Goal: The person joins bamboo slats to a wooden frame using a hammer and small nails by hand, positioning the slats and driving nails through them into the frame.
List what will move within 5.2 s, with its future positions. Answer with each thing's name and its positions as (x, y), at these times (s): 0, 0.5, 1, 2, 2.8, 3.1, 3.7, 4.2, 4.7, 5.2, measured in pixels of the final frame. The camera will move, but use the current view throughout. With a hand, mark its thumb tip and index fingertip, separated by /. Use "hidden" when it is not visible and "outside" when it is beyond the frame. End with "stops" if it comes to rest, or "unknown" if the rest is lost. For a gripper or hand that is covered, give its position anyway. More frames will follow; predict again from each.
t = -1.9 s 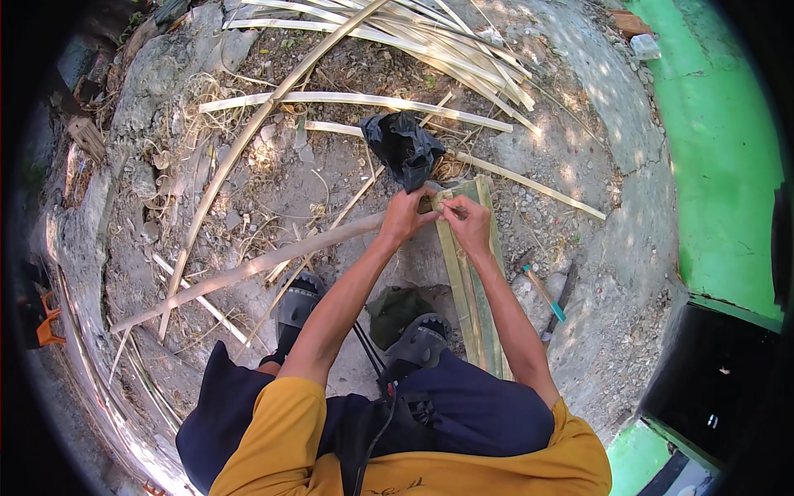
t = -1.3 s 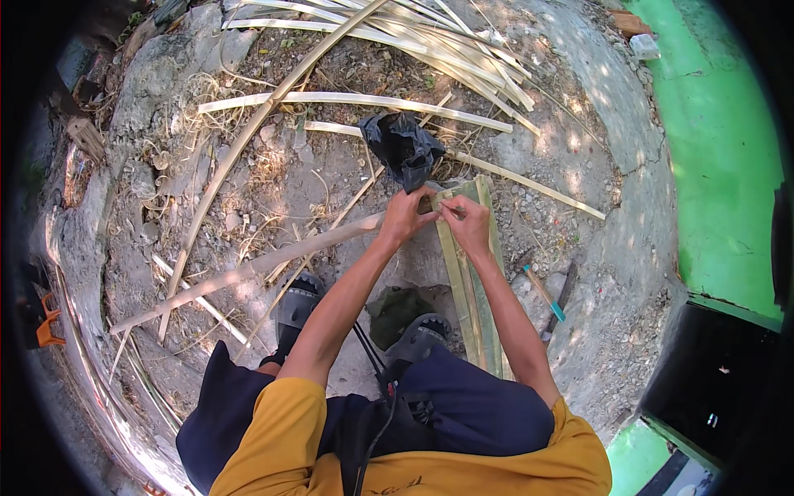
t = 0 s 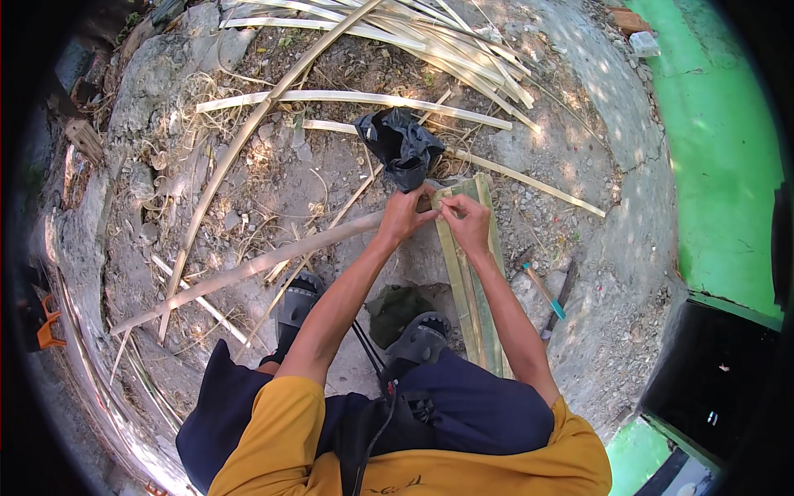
hammer with wooden and teal handle: (542, 289) (542, 289) (542, 289) (541, 281) (459, 240) stops
right hand: (444, 200)/(446, 201) (443, 200)/(447, 199) (439, 201)/(444, 199) (540, 285)/(543, 277) (455, 252)/(459, 245) stops

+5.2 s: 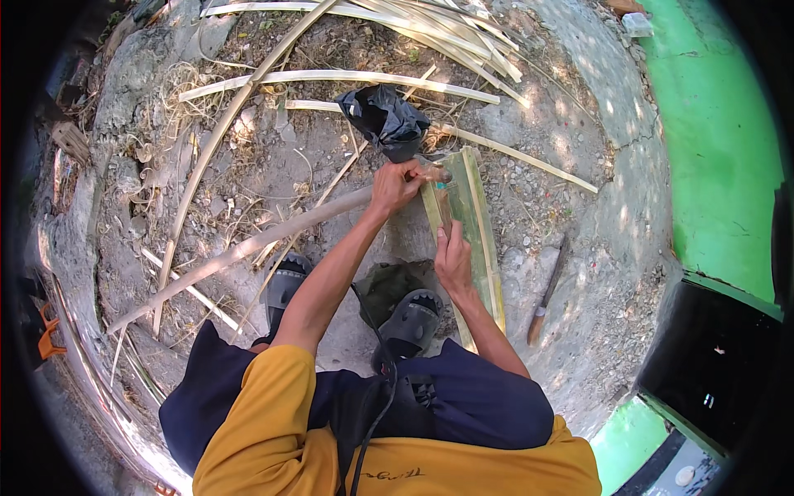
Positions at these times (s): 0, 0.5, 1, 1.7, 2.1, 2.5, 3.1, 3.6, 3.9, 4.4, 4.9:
hammer with wooden and teal handle: (444, 212) (445, 214) (461, 218) (460, 219) (453, 216) (446, 216) (444, 213) (489, 216) (489, 217) (493, 215) (461, 232)
left hand: (424, 174)/(414, 173) (427, 174)/(415, 173) (427, 175)/(419, 173) (428, 175)/(417, 175) (429, 178)/(420, 175) (427, 179)/(417, 166) (423, 183)/(415, 168) (410, 183)/(417, 168) (416, 182)/(420, 167) (425, 180)/(429, 163) (428, 175)/(427, 156)
right hand: (441, 227)/(443, 221) (445, 228)/(447, 223) (448, 227)/(451, 221) (447, 225)/(449, 224) (448, 230)/(450, 227) (442, 231)/(445, 229) (440, 228)/(443, 225) (465, 228)/(490, 221) (466, 230)/(491, 222) (470, 229)/(496, 222) (440, 253)/(464, 244)

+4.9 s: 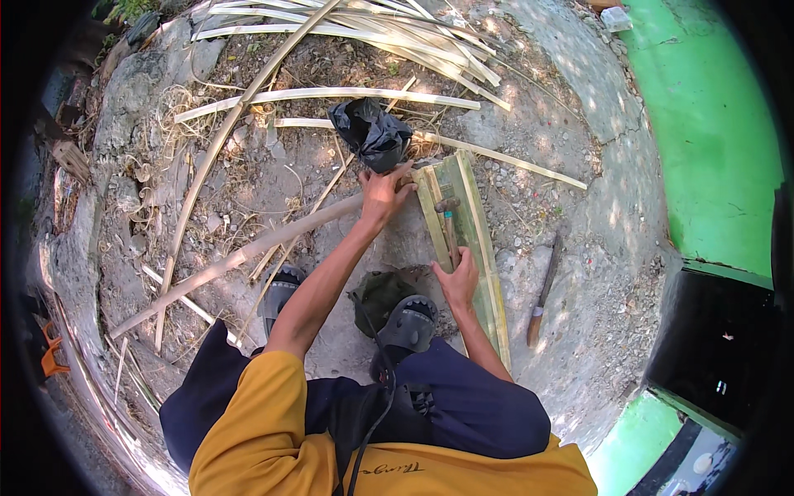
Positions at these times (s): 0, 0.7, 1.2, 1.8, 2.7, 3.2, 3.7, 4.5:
hammer with wooden and teal handle: (452, 237) (456, 236) (466, 234) (468, 228) (457, 214) (453, 205) (449, 212) (454, 203)
left hand: (415, 182)/(413, 164) (417, 183)/(415, 166) (428, 180)/(426, 163) (431, 187)/(427, 166) stops
right hand: (432, 258)/(455, 248) (437, 256)/(456, 248) (444, 253)/(463, 246) (455, 242)/(467, 239) (451, 226)/(451, 219) (448, 220)/(449, 219) (448, 224)/(451, 224) (452, 218)/(454, 217)

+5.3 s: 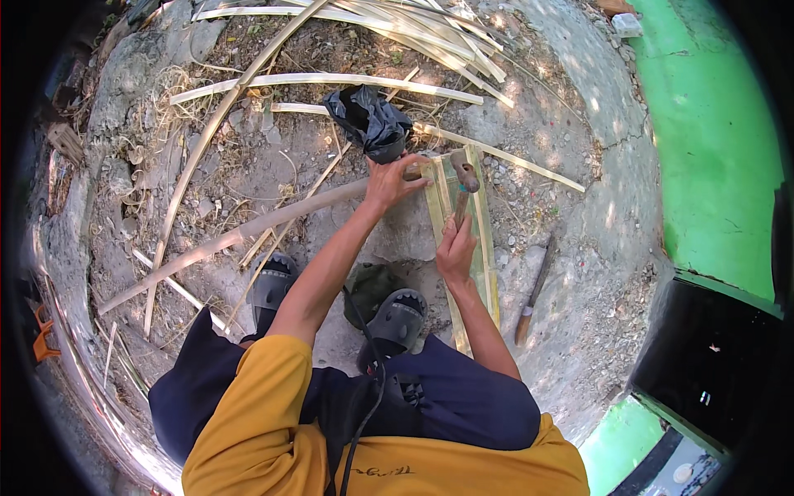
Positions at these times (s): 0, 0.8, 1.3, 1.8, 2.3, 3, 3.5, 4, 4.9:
hammer with wooden and teal handle: (460, 211) (437, 210) (497, 230) (499, 236) (469, 227) (461, 210) (454, 205) (463, 210) (456, 199)
left hand: (427, 180)/(423, 158) (424, 179)/(420, 157) (418, 178)/(414, 157) (408, 178)/(405, 163) (437, 184)/(436, 149) (438, 184)/(432, 151) (437, 185)/(430, 151) (438, 184)/(426, 146) (438, 184)/(414, 131)
right hand: (444, 216)/(447, 217) (436, 222)/(440, 221) (474, 234)/(482, 244) (476, 241)/(486, 251) (462, 237)/(463, 240) (452, 218)/(453, 214) (452, 217)/(455, 213) (455, 221)/(458, 221) (455, 210)/(459, 211)

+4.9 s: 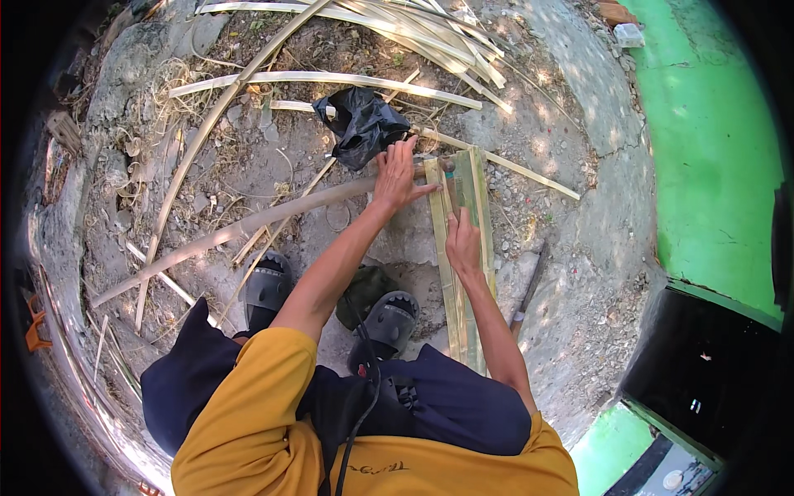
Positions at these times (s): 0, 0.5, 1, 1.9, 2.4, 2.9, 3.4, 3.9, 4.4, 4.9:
hammer with wooden and teal handle: (453, 200) (456, 209) (452, 204) (549, 242) (563, 194) (461, 225) (419, 220) (419, 210) (445, 235) (421, 206)
bamboo slat panel on wooden frame: (478, 242) (478, 242) (478, 242) (477, 273) (474, 259) (468, 244) stops
left hand: (436, 184)/(414, 130) (436, 183)/(414, 133) (434, 183)/(415, 135) (429, 171)/(433, 146) (428, 184)/(445, 157) (434, 191)/(461, 152) stops
right hand: (452, 211)/(455, 212) (450, 218)/(454, 220) (451, 214)/(455, 215) (545, 248)/(531, 258) (563, 184)/(545, 196) (451, 220)/(441, 220) (406, 220)/(405, 218) (406, 212)/(406, 214) (418, 219)/(411, 217) (408, 208)/(407, 207)

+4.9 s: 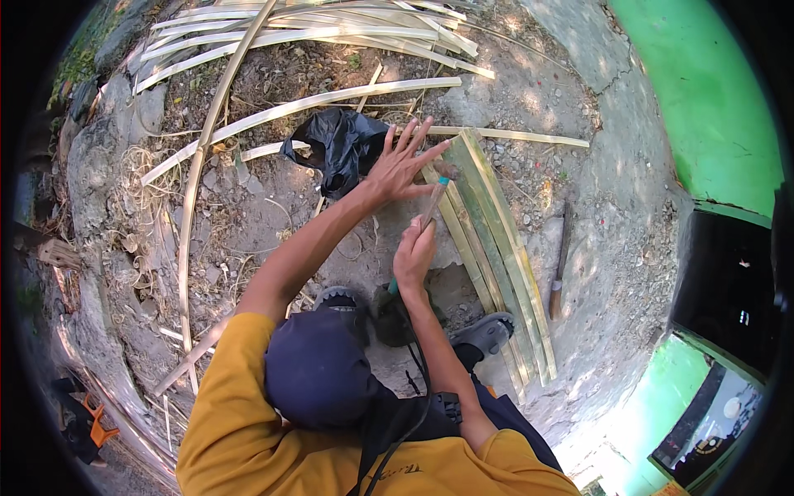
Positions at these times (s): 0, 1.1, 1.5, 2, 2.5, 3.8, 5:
hammer with wooden and teal handle: (429, 211) (529, 182) (483, 195) (471, 180) (501, 210) (476, 182) (484, 187)
left hand: (441, 186)/(449, 137) (439, 240)/(456, 215) (463, 242)/(488, 212) (465, 242)/(489, 213) unknown
right hand: (416, 218)/(416, 216) (523, 189)/(523, 188) (488, 201)/(487, 190) (484, 192)/(485, 184) (489, 193)/(491, 183) (484, 194)/(489, 186) (481, 189)/(484, 182)

